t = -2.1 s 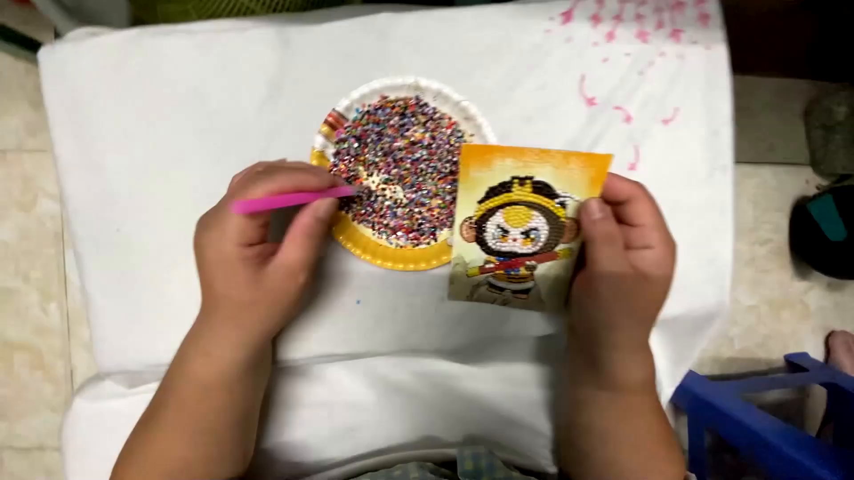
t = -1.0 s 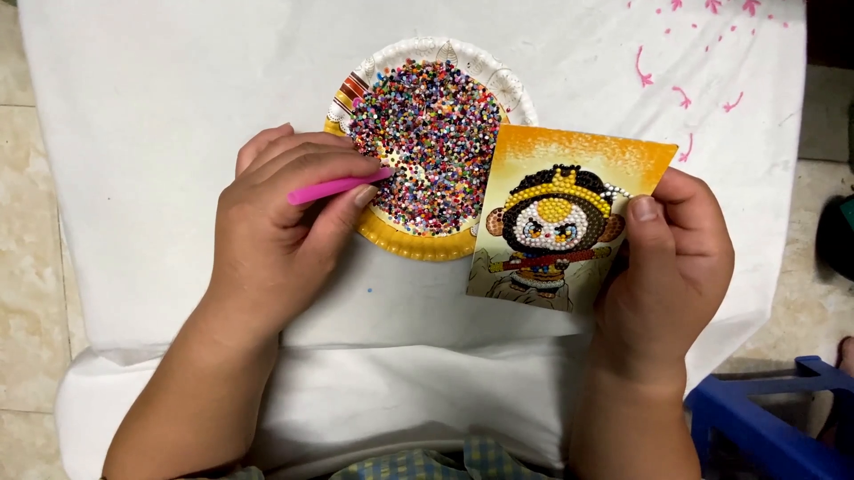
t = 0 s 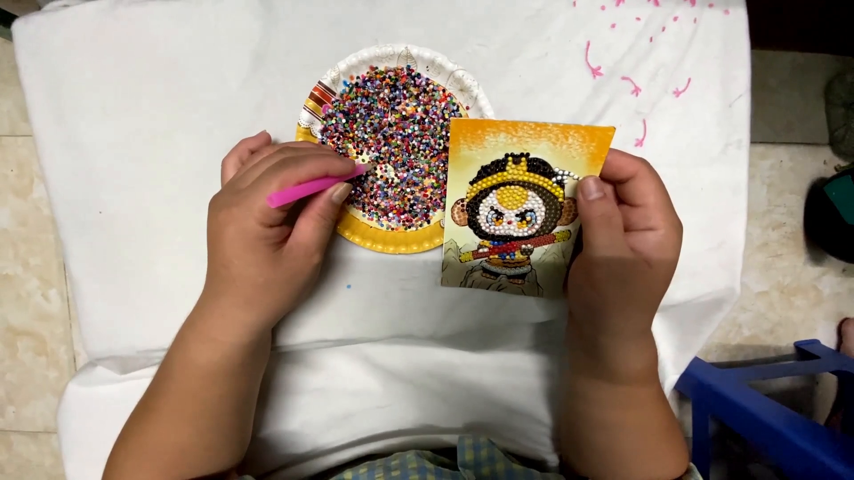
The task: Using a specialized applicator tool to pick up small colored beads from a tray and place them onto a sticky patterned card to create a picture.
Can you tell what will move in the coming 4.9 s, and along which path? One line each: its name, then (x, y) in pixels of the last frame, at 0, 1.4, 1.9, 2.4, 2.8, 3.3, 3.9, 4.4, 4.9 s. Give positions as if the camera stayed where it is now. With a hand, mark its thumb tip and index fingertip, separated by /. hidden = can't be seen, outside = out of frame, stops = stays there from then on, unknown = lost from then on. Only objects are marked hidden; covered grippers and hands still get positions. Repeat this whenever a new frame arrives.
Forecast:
pink applicator pen: (319, 185) (511, 306) (506, 303) (259, 170) (356, 170) (311, 145) (270, 121) (249, 132) (168, 108)
monkey picture bead card: (519, 208) (517, 207) (516, 210) (518, 211) (520, 208) (522, 207) (568, 207) stops
left hand: (343, 181)/(356, 176) (503, 303)/(534, 288) (499, 296)/(531, 282) (296, 175)/(303, 166) (380, 188)/(389, 177) (329, 148)/(346, 146) (261, 89)/(304, 120) (231, 89)/(268, 136) (102, 41)/(217, 99)
right hand: (591, 184)/(582, 161) (589, 180)/(570, 162) (588, 182)/(569, 164) (594, 182)/(575, 165) (594, 182)/(582, 161) (595, 181)/(584, 158) (671, 167)/(714, 122) (390, 220)/(389, 177) (668, 146)/(673, 176)

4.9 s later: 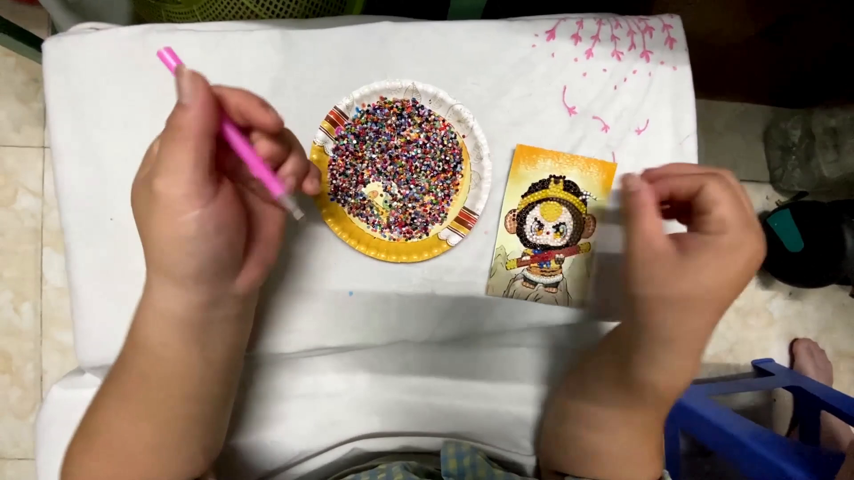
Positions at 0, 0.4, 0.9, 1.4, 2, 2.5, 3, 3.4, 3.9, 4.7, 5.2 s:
pink applicator pen: (229, 132) (405, 131) (413, 154) (369, 130) (513, 267) (527, 276) (392, 190) (369, 175) (360, 153) (367, 197) (255, 150)
monkey picture bead card: (550, 225) (548, 233) (542, 244) (517, 280) (517, 297) (516, 301) (500, 303) (499, 306) (532, 268) (532, 271) (545, 264)
left hand: (185, 76)/(270, 126) (421, 139)/(430, 143) (421, 138)/(433, 167) (375, 107)/(393, 137) (469, 239)/(481, 248) (497, 232)/(487, 255) (365, 197)/(406, 184) (371, 187)/(403, 179) (399, 195)/(398, 176) (375, 270)/(387, 235) (276, 128)/(288, 153)
right hand: (638, 179)/(642, 203) (602, 175)/(614, 148) (581, 179)/(577, 138) (581, 246)/(584, 203) (583, 267)/(579, 223) (585, 283)/(579, 249) (570, 296)/(565, 258) (567, 282)/(567, 263) (591, 218)/(605, 183) (588, 216)/(597, 178) (587, 222)/(602, 174)

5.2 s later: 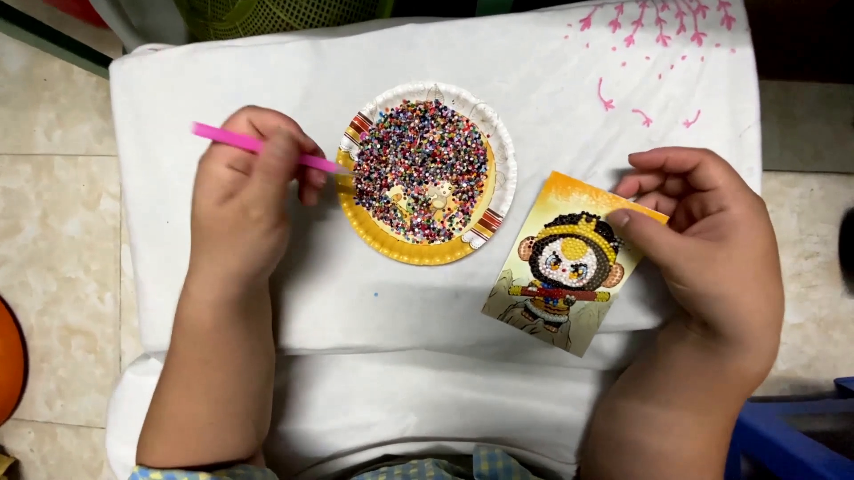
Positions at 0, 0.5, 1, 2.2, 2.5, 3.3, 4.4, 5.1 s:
pink applicator pen: (271, 149) (334, 183) (335, 181) (481, 328) (513, 341) (453, 328) (483, 323) (485, 314)
monkey picture bead card: (570, 263) (570, 261) (567, 259) (565, 257) (585, 240) (625, 163) (506, 214) (506, 215)
left hand: (290, 127)/(303, 151) (370, 186)/(369, 194) (368, 182)/(366, 190) (513, 328)/(515, 320) (531, 346)/(533, 330) (469, 337)/(469, 311) (508, 312)/(512, 303) (507, 300)/(514, 295)
right hand: (618, 217)/(636, 165) (614, 222)/(628, 170) (620, 215)/(633, 167) (612, 201)/(632, 160) (634, 184)/(673, 150) (655, 183)/(657, 136) (570, 222)/(541, 233) (567, 223)/(544, 244)

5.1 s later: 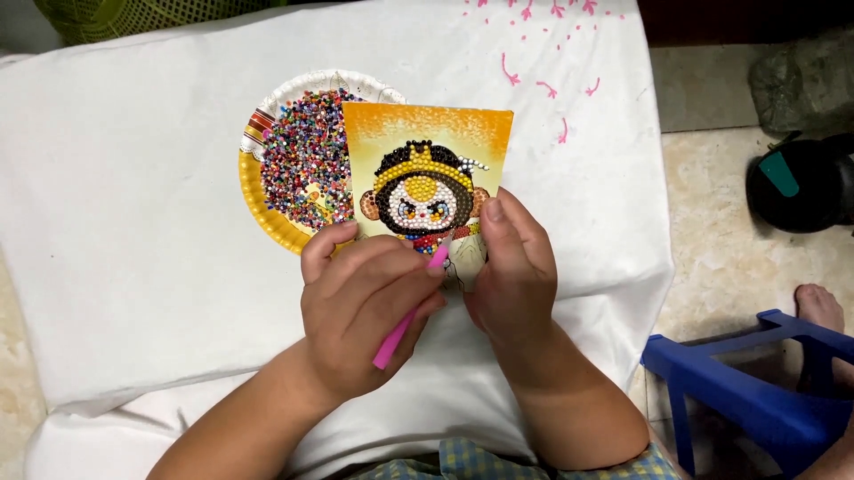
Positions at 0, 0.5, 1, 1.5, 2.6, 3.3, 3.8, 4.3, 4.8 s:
pink applicator pen: (414, 303) (278, 170) (252, 122) (270, 130) (278, 136) (417, 284) (422, 278) (115, 116) (109, 108)
monkey picture bead card: (426, 199) (472, 171) (510, 156) (485, 175) (470, 185) (431, 197) (430, 197) (436, 192) (437, 178)
left hand: (434, 286)/(441, 280) (292, 167)/(315, 170) (283, 122)/(299, 124) (305, 143)/(291, 128) (310, 149)/(298, 134) (421, 281)/(441, 265) (433, 273)/(443, 258) (116, 99)/(100, 98) (122, 95)/(120, 93)
right hand: (486, 200)/(468, 224) (534, 181)/(511, 142) (567, 168)/(546, 145) (539, 185)/(523, 156) (525, 191)/(513, 157) (486, 200)/(467, 174) (486, 202)/(464, 178) (496, 192)/(476, 187) (494, 241)/(463, 154)

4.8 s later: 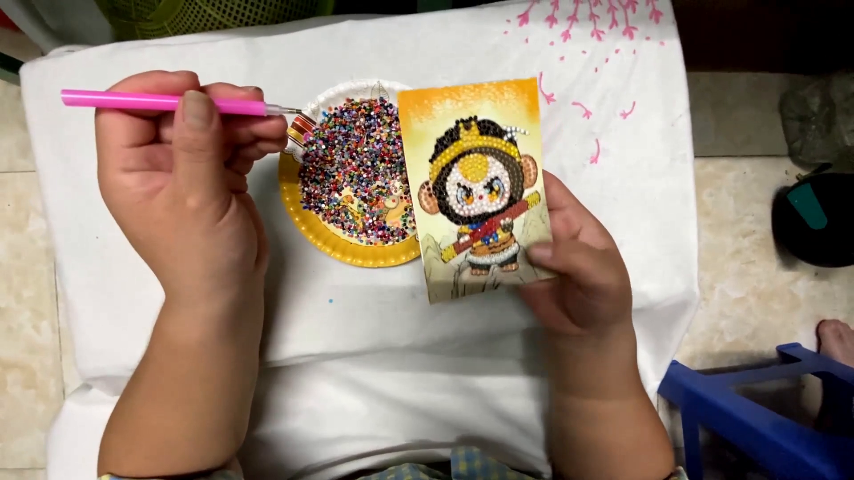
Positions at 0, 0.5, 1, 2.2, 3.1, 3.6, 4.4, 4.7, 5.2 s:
pink applicator pen: (180, 104) (208, 107) (312, 130) (325, 131) (340, 139) (342, 142) (411, 264) (458, 236) (498, 217)
monkey picture bead card: (476, 188) (488, 153) (533, 133) (530, 136) (530, 137) (529, 138) (450, 176) (479, 157) (507, 141)
left hand: (194, 92)/(189, 90) (228, 98)/(218, 95) (333, 140)/(336, 129) (347, 138)/(350, 130) (359, 147)/(364, 140) (361, 150)/(364, 140) (423, 265)/(440, 244) (471, 229)/(488, 222) (522, 215)/(530, 203)
right hand: (532, 254)/(501, 166) (515, 217)/(501, 177) (549, 203)/(542, 163) (548, 208)/(541, 162) (549, 209)/(540, 164) (547, 209)/(539, 164) (490, 232)/(471, 194) (515, 220)/(492, 187) (542, 211)/(521, 170)

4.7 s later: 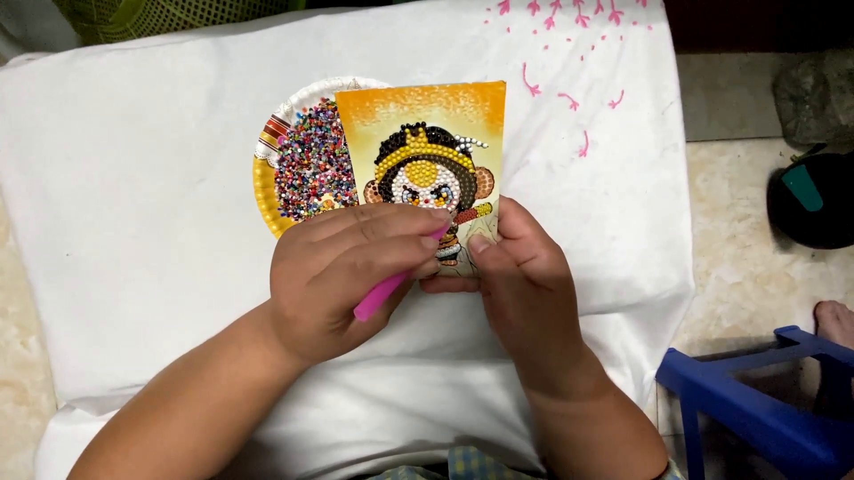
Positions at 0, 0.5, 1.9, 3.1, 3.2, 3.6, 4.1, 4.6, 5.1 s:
pink applicator pen: (402, 271) (439, 245) (203, 182) (191, 179) (190, 179) (191, 181) (206, 242) (286, 273) (180, 209)
monkey picture bead card: (426, 181) (450, 162) (488, 148) (488, 149) (489, 149) (488, 150) (429, 195) (391, 221) (475, 164)
left hand: (415, 260)/(430, 252) (464, 238)/(468, 226) (231, 188)/(228, 177) (222, 194)/(217, 186) (222, 192)/(214, 184) (222, 194)/(218, 189) (254, 235)/(232, 219) (324, 273)/(306, 256) (209, 208)/(196, 195)
right hand: (471, 238)/(447, 207) (496, 226)/(471, 186) (513, 214)/(501, 175) (512, 216)/(504, 181) (513, 214)/(504, 182) (513, 217)/(502, 182) (464, 250)/(451, 217) (437, 267)/(416, 234) (500, 224)/(492, 180)

